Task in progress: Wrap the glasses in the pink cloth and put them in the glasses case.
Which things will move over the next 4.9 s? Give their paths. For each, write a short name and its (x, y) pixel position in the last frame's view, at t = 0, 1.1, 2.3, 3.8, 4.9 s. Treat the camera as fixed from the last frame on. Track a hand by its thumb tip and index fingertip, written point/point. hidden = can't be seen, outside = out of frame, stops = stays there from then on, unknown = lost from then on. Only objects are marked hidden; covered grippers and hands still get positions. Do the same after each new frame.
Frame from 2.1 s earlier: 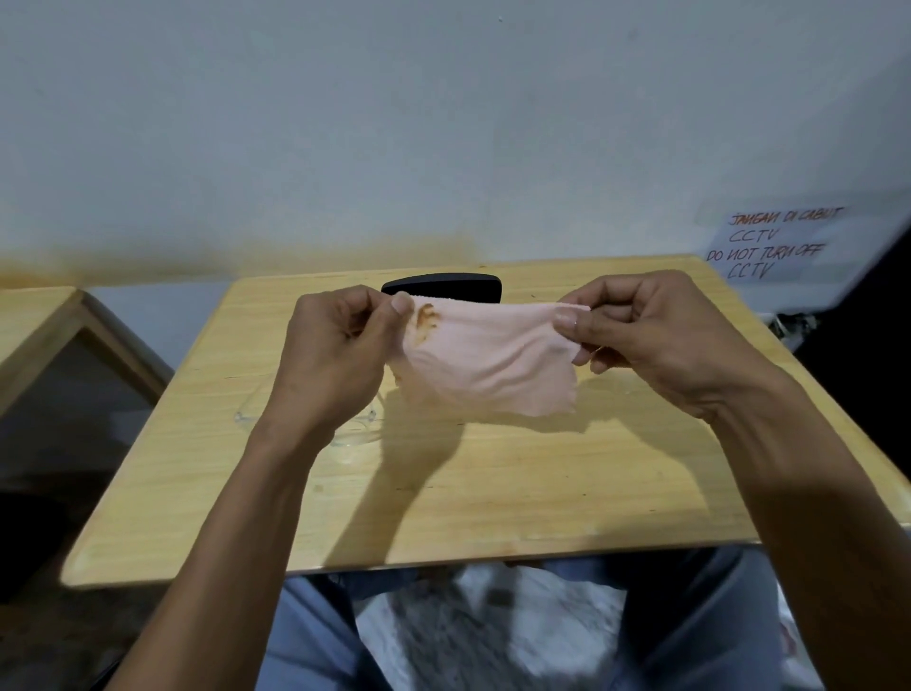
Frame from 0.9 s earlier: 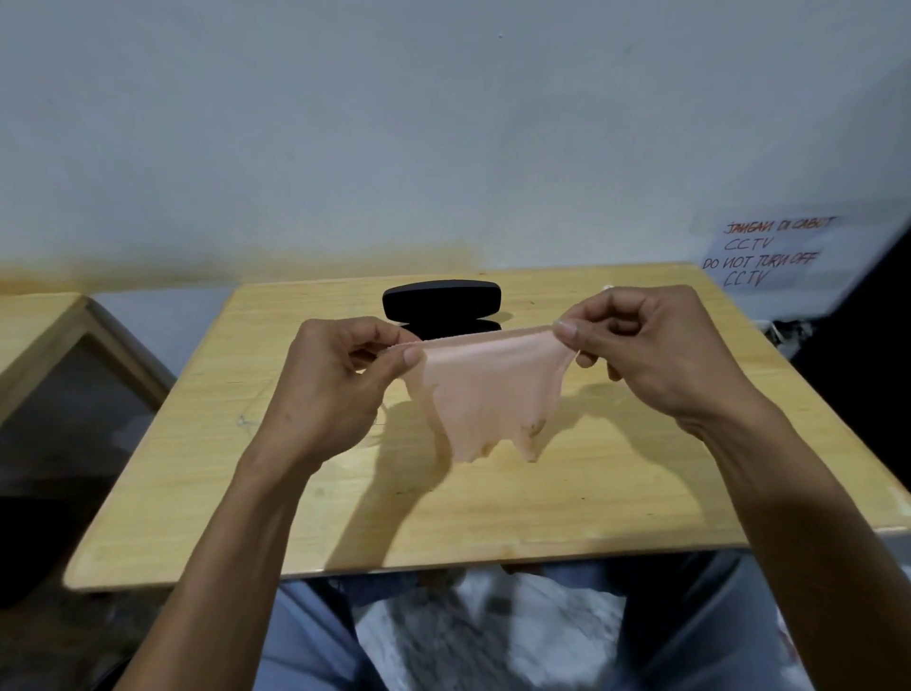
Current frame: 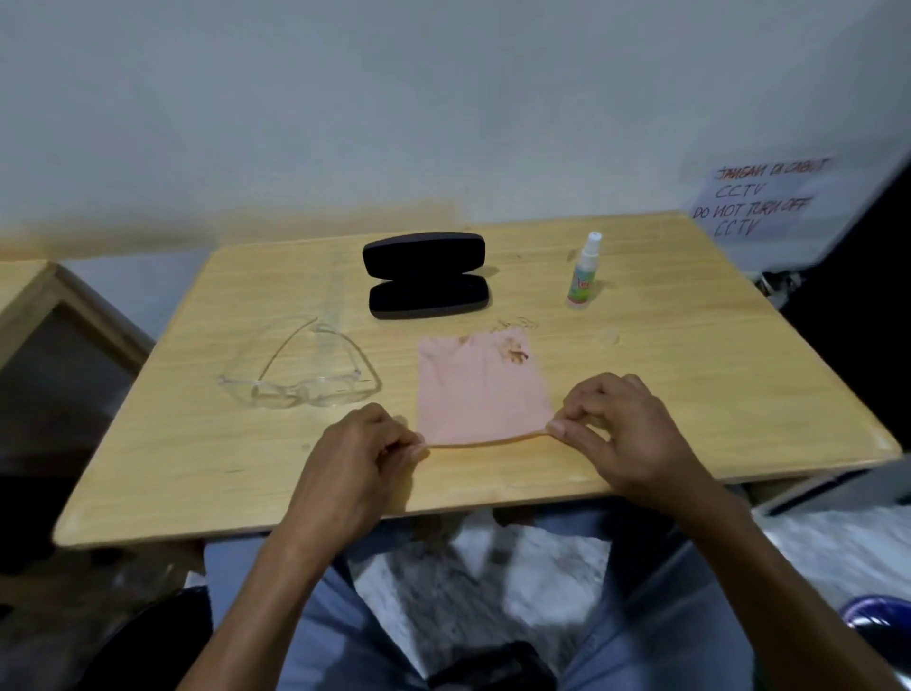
pink cloth: (483, 388) (486, 413) (486, 413) (486, 409) (487, 416)
clear-framed glasses: (302, 388) (302, 388) (490, 385) (484, 390) (484, 390)
left hand: (426, 443)/(424, 442) (223, 336)/(215, 349) (430, 388)/(429, 381) (428, 346)/(427, 345) (404, 412)/(402, 415)
right hand: (553, 426)/(556, 430) (347, 334)/(368, 366) (547, 370)/(545, 365) (519, 328)/(517, 334) (564, 423)/(564, 416)

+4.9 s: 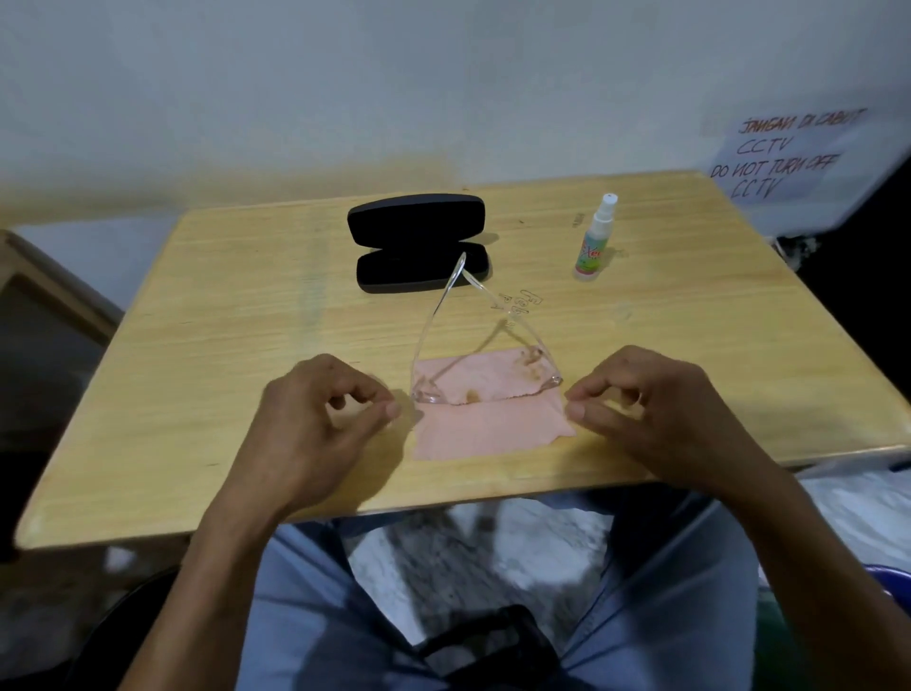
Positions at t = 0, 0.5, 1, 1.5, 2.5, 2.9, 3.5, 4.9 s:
pink cloth: (488, 403) (487, 404) (486, 379) (480, 378) (480, 377) (487, 378) (481, 378) (417, 251)
clear-framed glasses: (485, 382) (485, 382) (485, 382) (480, 367) (479, 379) (487, 378) (482, 382) (419, 252)
left hand: (396, 402)/(394, 406) (436, 443)/(434, 431) (421, 373)/(412, 378) (418, 366)/(396, 378) (430, 384)/(426, 388) (446, 394)/(426, 346) (432, 393)/(434, 380) (378, 254)/(377, 245)
right hand: (573, 411)/(573, 403) (568, 434)/(568, 433) (554, 364)/(567, 369) (538, 366)/(559, 371) (535, 372)/(537, 367) (543, 386)/(537, 335) (541, 383)/(541, 375) (464, 249)/(467, 246)

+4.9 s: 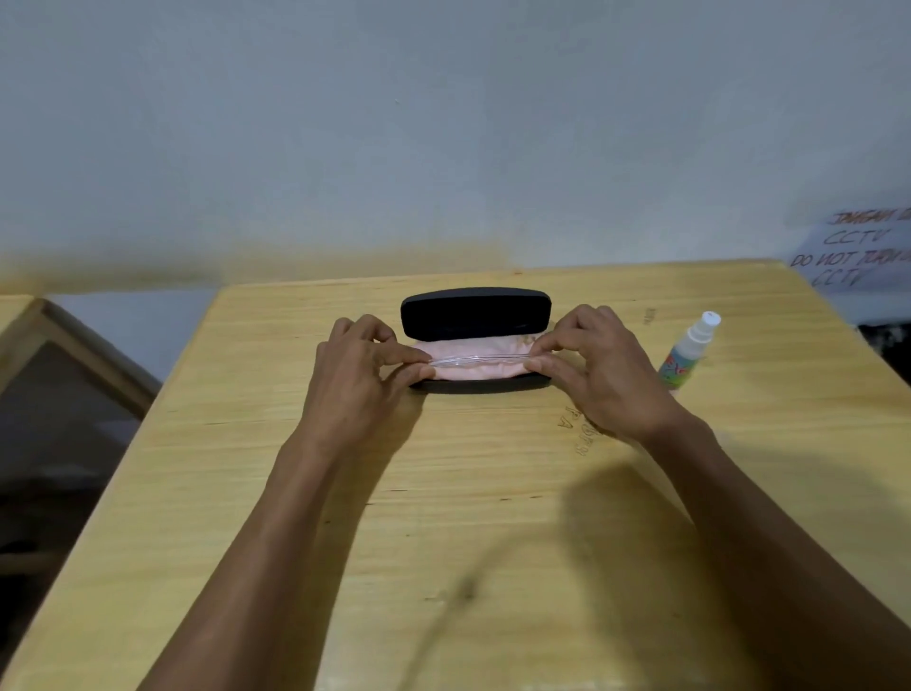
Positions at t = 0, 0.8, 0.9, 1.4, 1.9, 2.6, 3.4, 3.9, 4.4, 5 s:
black glasses case: (475, 332) (475, 332) (475, 332) (475, 332) (475, 332) (477, 343) (478, 358) (480, 368) (480, 366) (466, 280)
left hand: (432, 359)/(431, 346) (431, 369)/(432, 355) (431, 368)/(432, 354) (430, 370)/(428, 356) (407, 301)/(395, 290) (440, 308)/(443, 325) (432, 353)/(433, 330) (443, 384)/(437, 338) (447, 391)/(434, 335) (435, 288)/(429, 254)
right hand: (530, 356)/(531, 349) (537, 369)/(530, 350) (538, 369)/(531, 350) (536, 370)/(530, 348) (561, 285)/(561, 287) (531, 309)/(521, 319) (536, 354)/(526, 326) (536, 390)/(529, 342) (532, 389)/(530, 336) (507, 288)/(509, 250)

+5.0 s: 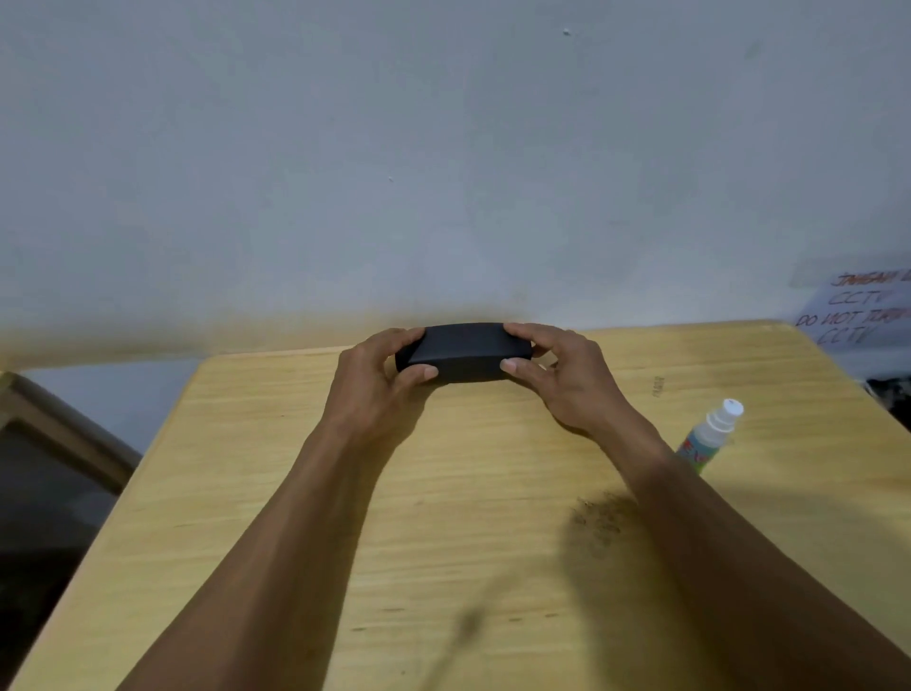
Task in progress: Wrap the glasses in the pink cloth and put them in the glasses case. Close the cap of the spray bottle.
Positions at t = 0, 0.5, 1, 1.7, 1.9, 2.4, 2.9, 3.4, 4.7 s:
small spray bottle: (709, 437) (709, 437) (709, 437) (709, 437) (727, 443) (823, 535) outside outside (859, 665)
clear bottle cap: hidden hidden hidden hidden hidden (840, 476) (903, 466) outside (837, 534)
left hand: (431, 365)/(424, 328) (430, 362)/(418, 323) (433, 376)/(408, 342) (719, 477)/(667, 411) (736, 472)/(698, 419) (706, 478)/(708, 462) (906, 608)/(843, 558) (880, 599)/(843, 572) (768, 645)/(767, 587)
right hand: (508, 361)/(508, 320) (502, 357)/(501, 319) (513, 368)/(520, 326) (737, 560)/(741, 527) (742, 560)/(744, 529) (846, 482)/(850, 450) (907, 479)/outside outside (849, 557)/(846, 498)

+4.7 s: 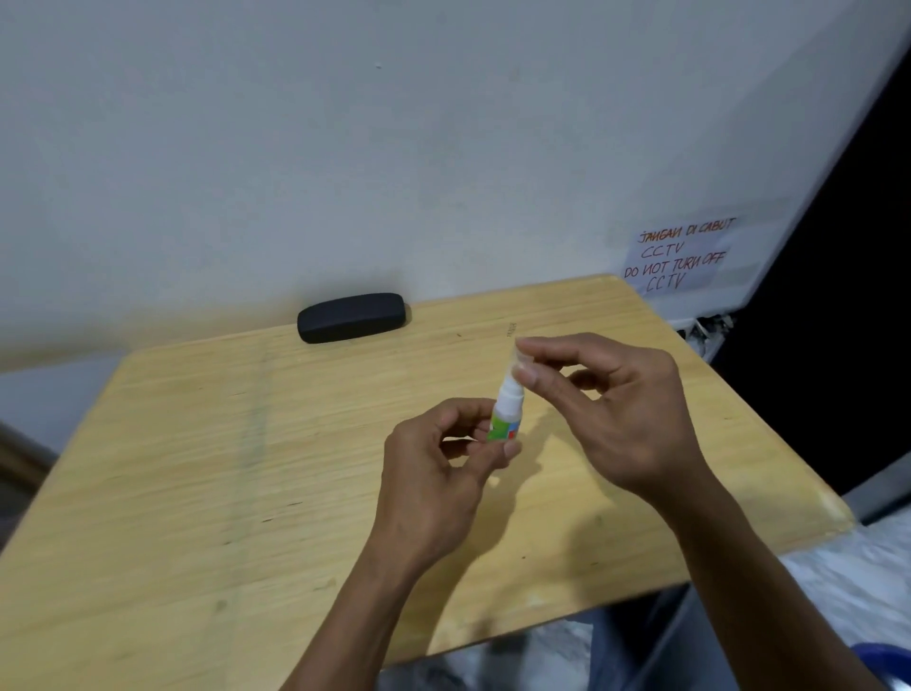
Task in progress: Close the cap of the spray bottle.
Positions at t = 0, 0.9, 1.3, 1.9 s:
small spray bottle: (505, 410) (475, 391) (480, 364) (447, 284)
clear bottle cap: (521, 359) (487, 354) (501, 330) (456, 260)
left hand: (513, 446)/(507, 409) (488, 421)/(480, 392) (445, 399)/(411, 356) (408, 386)/(376, 358)
right hand: (527, 370)/(523, 337) (486, 390)/(490, 326) (494, 355)/(499, 315) (455, 269)/(454, 248)

